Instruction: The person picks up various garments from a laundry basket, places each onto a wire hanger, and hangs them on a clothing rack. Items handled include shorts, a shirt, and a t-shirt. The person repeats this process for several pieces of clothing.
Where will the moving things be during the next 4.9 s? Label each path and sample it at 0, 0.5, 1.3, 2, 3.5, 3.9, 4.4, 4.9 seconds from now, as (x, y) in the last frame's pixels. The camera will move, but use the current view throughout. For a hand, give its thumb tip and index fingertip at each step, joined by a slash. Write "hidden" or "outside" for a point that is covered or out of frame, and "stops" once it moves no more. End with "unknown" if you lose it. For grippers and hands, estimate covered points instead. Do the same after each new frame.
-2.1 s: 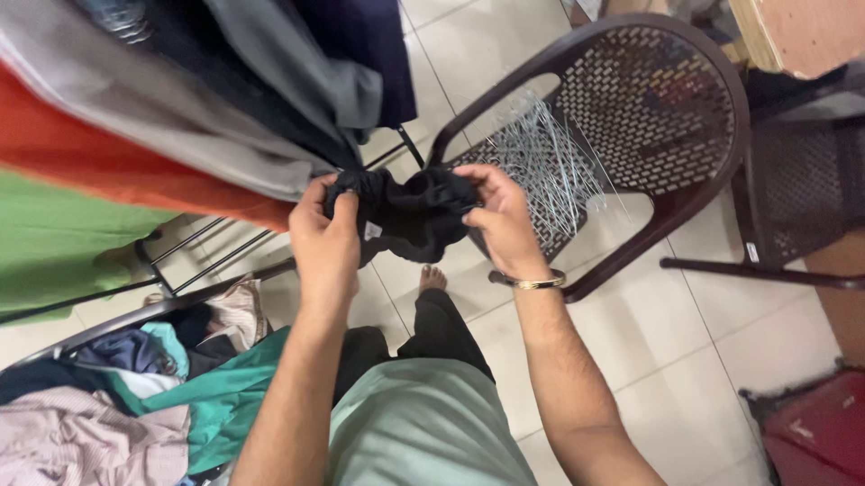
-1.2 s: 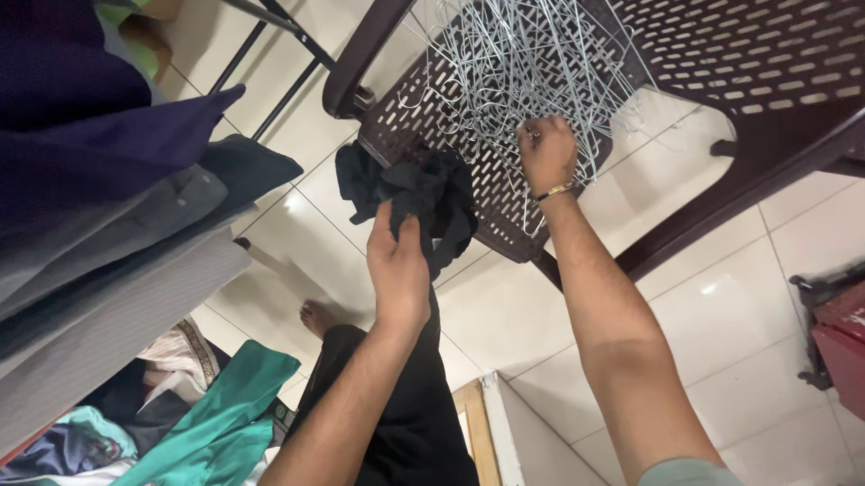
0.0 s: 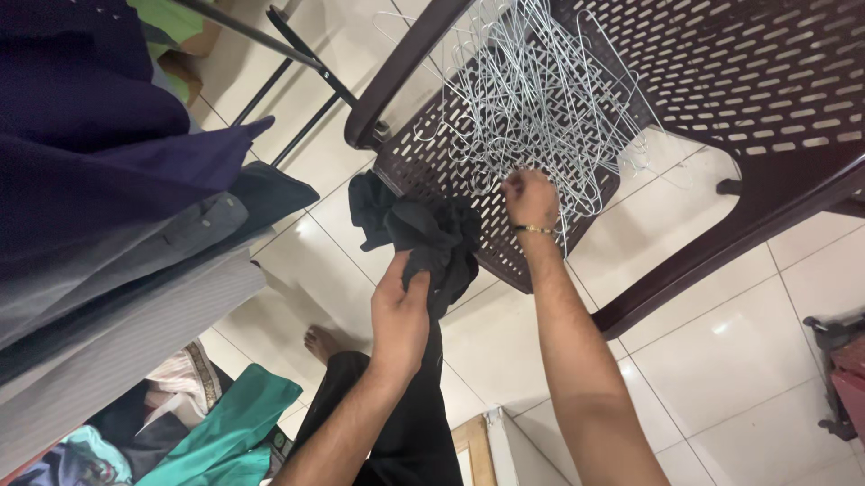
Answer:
black shorts: (419, 236) (419, 235) (410, 255) outside outside outside outside outside
wire hanger: hidden (529, 109) (549, 108) outside hidden outside outside outside
left hand: (424, 273)/(429, 251) (426, 271)/(431, 255) (404, 289)/(408, 270) outside unknown
right hand: (505, 185)/(512, 182) (518, 146)/(526, 135) (554, 208)/(551, 207) outside outside outside outside outside

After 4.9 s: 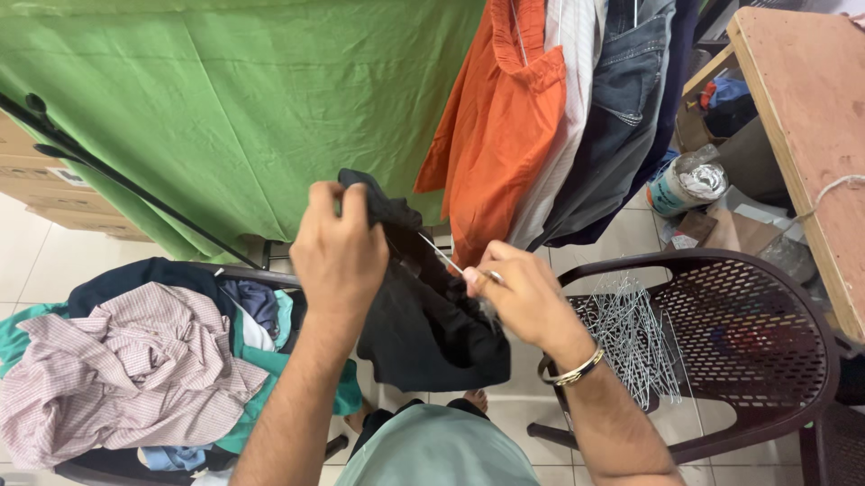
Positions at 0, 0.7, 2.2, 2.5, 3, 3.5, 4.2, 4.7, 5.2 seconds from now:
black shorts: (426, 317) (435, 276) (401, 274) (409, 271) (400, 286) (404, 269) (391, 283) (390, 292) (397, 298)
wire hanger: (443, 257) (485, 277) (392, 210) (391, 209) (404, 231) (378, 206) (395, 208) (395, 216) (381, 213)
left hand: (367, 223)/(360, 192) (419, 287)/(406, 245) (299, 255)/(304, 238) (312, 260)/(311, 245) (316, 279)/(318, 260) (290, 265)/(290, 251) (293, 260)/(289, 245) (268, 287)/(273, 256) (289, 274)/(288, 257)
right hand: (466, 275)/(478, 291) (468, 268)/(482, 286) (532, 218)/(543, 193) (534, 210)/(541, 185) (464, 247)/(456, 229) (421, 305)/(408, 294) (495, 218)/(496, 194) (506, 216)/(507, 206) (494, 222)/(492, 208)

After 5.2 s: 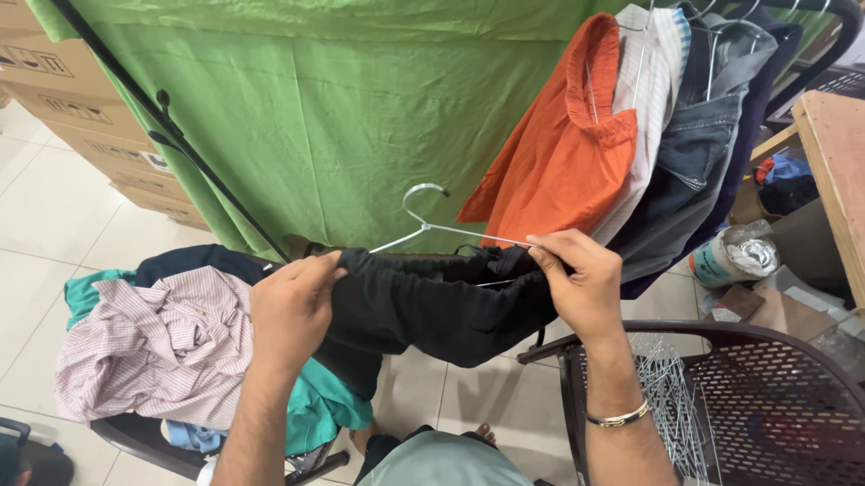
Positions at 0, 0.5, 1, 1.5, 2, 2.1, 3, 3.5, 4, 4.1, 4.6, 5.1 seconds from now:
black shorts: (432, 308) (404, 300) (398, 277) (434, 257) (459, 221) (452, 210) (418, 216) (440, 229) (444, 235) (445, 231) (425, 226) (422, 221)
wire hanger: (428, 227) (447, 240) (428, 229) (460, 213) (430, 165) (417, 159) (416, 151) (446, 153) (480, 171) (484, 171) (451, 168) (442, 141)
left hand: (337, 271)/(339, 256) (354, 272)/(353, 255) (327, 259)/(325, 246) (368, 245)/(376, 224) (352, 213)/(350, 198) (343, 210)/(342, 194) (327, 176)/(322, 164) (323, 190)/(331, 186) (347, 196)/(343, 201) (348, 192)/(344, 199) (315, 204)/(312, 214) (298, 190)/(291, 208)
right hand: (534, 249)/(533, 236) (492, 230)/(497, 211) (512, 227)/(515, 209) (510, 199)/(503, 182) (502, 227)/(505, 217) (491, 239)/(494, 230) (531, 167)/(536, 152) (565, 179)/(573, 176) (488, 212)/(486, 193) (476, 227)/(482, 212) (525, 219)/(530, 212) (567, 177)/(582, 159)

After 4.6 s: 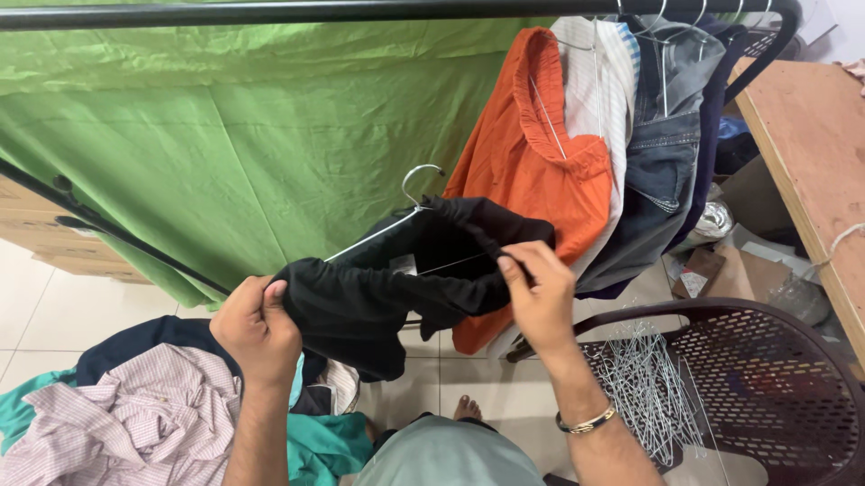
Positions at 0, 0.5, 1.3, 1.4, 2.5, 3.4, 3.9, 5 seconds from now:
black shorts: (399, 283) (394, 284) (413, 287) (422, 287) (525, 135) (520, 143) (528, 116) (516, 130)
wire hanger: (416, 212) (403, 193) (420, 158) (431, 151) (590, 80) (580, 82) stops
orange shorts: (534, 155) (534, 155) (534, 155) (534, 155) (534, 155) (577, 163) (585, 182) (579, 90)
blue denim jeans: (662, 169) (662, 169) (662, 169) (662, 169) (662, 169) (662, 169) (662, 169) (677, 187)
left hand: (279, 279)/(277, 291) (257, 271)/(253, 290) (294, 163)/(294, 151) (311, 161)/(311, 138) (559, 213)/(529, 156) (560, 221)/(530, 169) (570, 186)/(530, 136) (612, 192)/(620, 117)
right hand: (499, 259)/(503, 251) (535, 220)/(547, 199) (519, 265)/(519, 273) (525, 260)/(524, 267) (585, 160)/(586, 164) (591, 195)/(605, 173) (670, 161)/(685, 151) (649, 120)/(670, 129)

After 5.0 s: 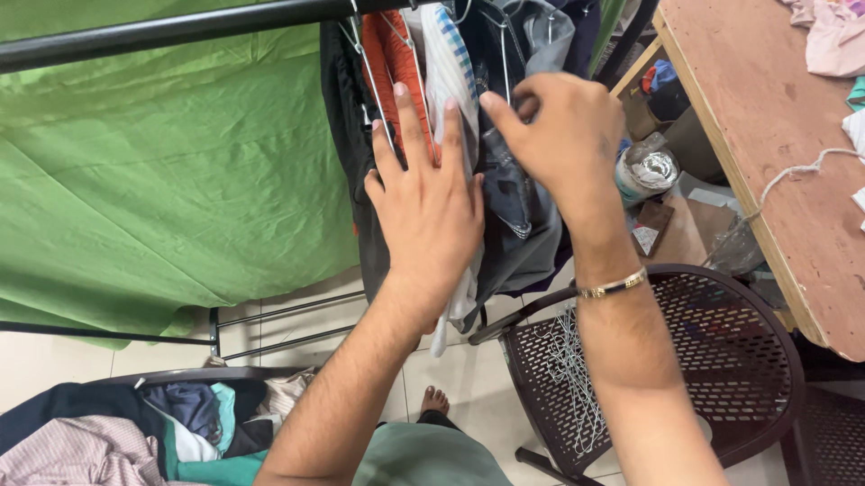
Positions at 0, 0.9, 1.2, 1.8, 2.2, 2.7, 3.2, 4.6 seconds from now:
black shorts: (351, 135) (349, 132) (353, 139) (358, 106) (372, 154) (367, 149) (408, 183) (408, 183)
wire hanger: (370, 74) (370, 74) (370, 74) (372, 79) (418, 92) (414, 90) hidden hidden
pink checked shirt: (81, 455) (81, 455) (81, 455) (81, 455) (81, 455) (81, 455) (81, 455) outside
orange shorts: (399, 81) (390, 78) (400, 86) (455, 193) (470, 223) (445, 170) (490, 212) (490, 212)
white striped shirt: (450, 81) (457, 81) (491, 130) (480, 61) (476, 58) (472, 73) (476, 62) (476, 62)
blue denim jeans: (511, 175) (554, 174) stops
left hand: (471, 182)/(450, 102) (467, 171)/(421, 107) (469, 178)/(427, 118) (422, 166)/(380, 111) (451, 166)/(404, 92) (463, 160)/(376, 110) (274, 322)/(216, 313) outside/(115, 480)
right hand: (490, 97)/(518, 101) (453, 95)/(481, 99) (498, 81)/(525, 84) (464, 80)/(480, 104) (454, 90)/(475, 121) (468, 117)/(486, 102) (262, 317)/(260, 304) (173, 432)/(178, 412)

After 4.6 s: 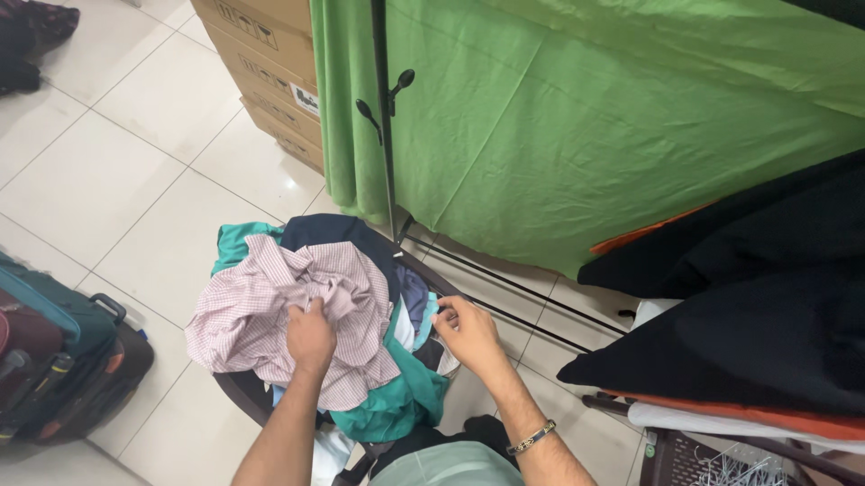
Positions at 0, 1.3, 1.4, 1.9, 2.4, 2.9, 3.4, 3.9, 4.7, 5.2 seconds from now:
pink checked shirt: (291, 317) hidden hidden hidden outside hidden outside outside outside outside
left hand: (324, 317)/(319, 299) (797, 348)/(827, 263) (847, 369)/outside (838, 298)/outside (826, 369)/outside (663, 331)/(688, 301) (738, 448)/(771, 399) (738, 411)/(715, 382) (798, 481)/(769, 485) (755, 480)/(735, 471)
right hand: (434, 319)/(440, 303) (775, 324)/outside (815, 307)/outside (834, 424)/outside (862, 401)/outside outside outside outside outside outside

